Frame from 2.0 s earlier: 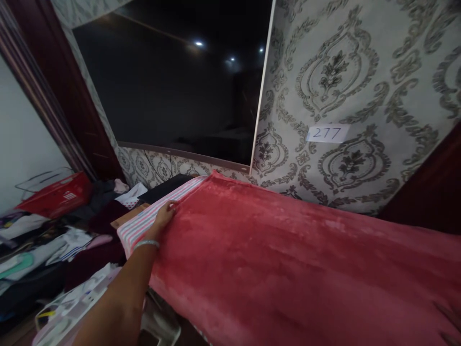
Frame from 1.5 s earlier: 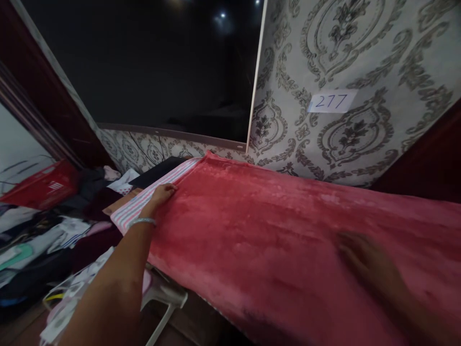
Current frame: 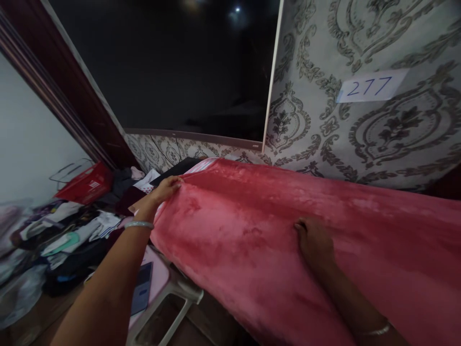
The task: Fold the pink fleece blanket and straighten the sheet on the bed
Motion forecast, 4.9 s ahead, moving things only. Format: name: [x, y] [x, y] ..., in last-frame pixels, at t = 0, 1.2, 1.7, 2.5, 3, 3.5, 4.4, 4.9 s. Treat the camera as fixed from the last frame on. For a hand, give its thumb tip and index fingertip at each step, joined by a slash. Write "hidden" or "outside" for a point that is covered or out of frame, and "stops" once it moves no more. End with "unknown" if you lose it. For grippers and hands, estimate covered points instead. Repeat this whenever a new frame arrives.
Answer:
pink fleece blanket: [295, 245] outside outside outside [377, 259] [315, 234] [315, 235] [348, 256]
left hand: [181, 185]/[182, 185] [145, 190]/[149, 190] [125, 184]/[129, 185] [66, 44]/[79, 50] [165, 114]/[163, 115] [198, 154]/[199, 156] [191, 215]/[191, 213] [183, 235]/[178, 237]
right hand: [296, 222]/[292, 226] [324, 261]/[317, 256] [378, 269]/[364, 262] unknown

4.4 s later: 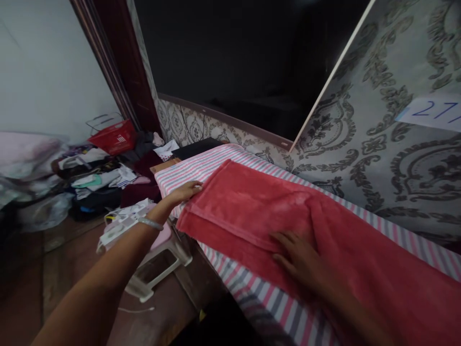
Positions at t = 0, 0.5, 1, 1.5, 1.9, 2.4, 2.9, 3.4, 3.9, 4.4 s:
pink fleece blanket: [317, 240] [345, 266] [361, 282] [384, 295] [390, 301] [387, 298] [380, 284] [279, 236] [251, 221] [235, 200]
left hand: [204, 187]/[203, 187] [195, 202]/[189, 203] [185, 213]/[180, 212] [184, 215]/[179, 213] [192, 209]/[186, 208] [190, 212]/[184, 206] [188, 214]/[183, 216] [189, 208]/[188, 211] [188, 208]/[187, 212] [180, 168]/[181, 167]
right hand: [278, 246]/[270, 232] [309, 250]/[289, 235] [313, 274]/[294, 255] [308, 286]/[298, 266] [317, 284]/[296, 266] [316, 297]/[291, 269] [306, 272]/[292, 262] [261, 180]/[260, 171] [237, 173]/[237, 173] [237, 145]/[238, 144]

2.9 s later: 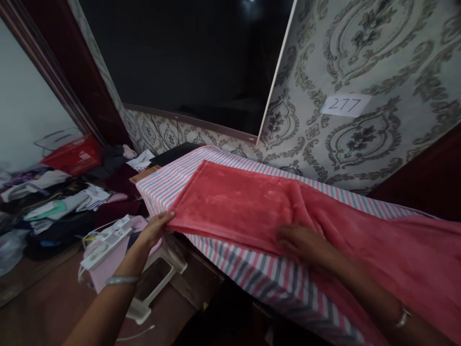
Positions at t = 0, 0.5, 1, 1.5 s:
pink fleece blanket: [324, 226] [258, 215] [235, 209] [219, 196]
left hand: [178, 214]/[173, 217] [178, 208]/[177, 212] [177, 209]/[176, 213] [162, 175]/[162, 174]
right hand: [281, 236]/[271, 233] [238, 174]/[236, 167] [217, 173]/[217, 172] [213, 147]/[214, 147]

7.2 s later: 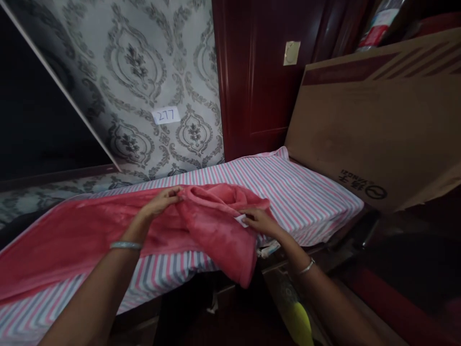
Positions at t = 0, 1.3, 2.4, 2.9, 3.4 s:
pink fleece blanket: [148, 229] [149, 221] [258, 166] [233, 205] [204, 213]
left hand: [188, 198]/[187, 196] [179, 199]/[182, 195] [272, 71]/[280, 65] unknown
right hand: [241, 220]/[234, 214] [259, 230]/[252, 227] [400, 119]/[406, 102] [324, 178]/[325, 177] [321, 190]/[321, 190]

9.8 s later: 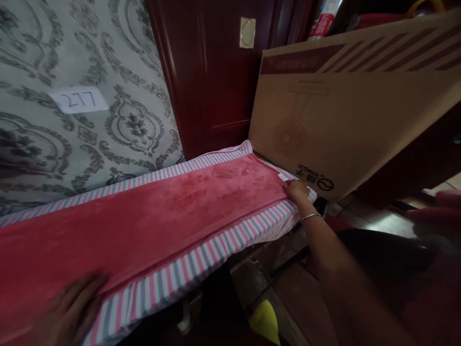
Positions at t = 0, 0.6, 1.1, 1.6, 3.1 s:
pink fleece blanket: [144, 223] [129, 231] [133, 227] [149, 216] [180, 209]
left hand: [97, 296]/[109, 274] [118, 286]/[128, 268] [177, 250]/[187, 241] [176, 237]/[184, 229] [147, 213]/[144, 203]
right hand: [283, 184]/[289, 185] [288, 186]/[292, 186] [289, 185]/[293, 187] [288, 181]/[290, 179] [253, 156]/[255, 158]

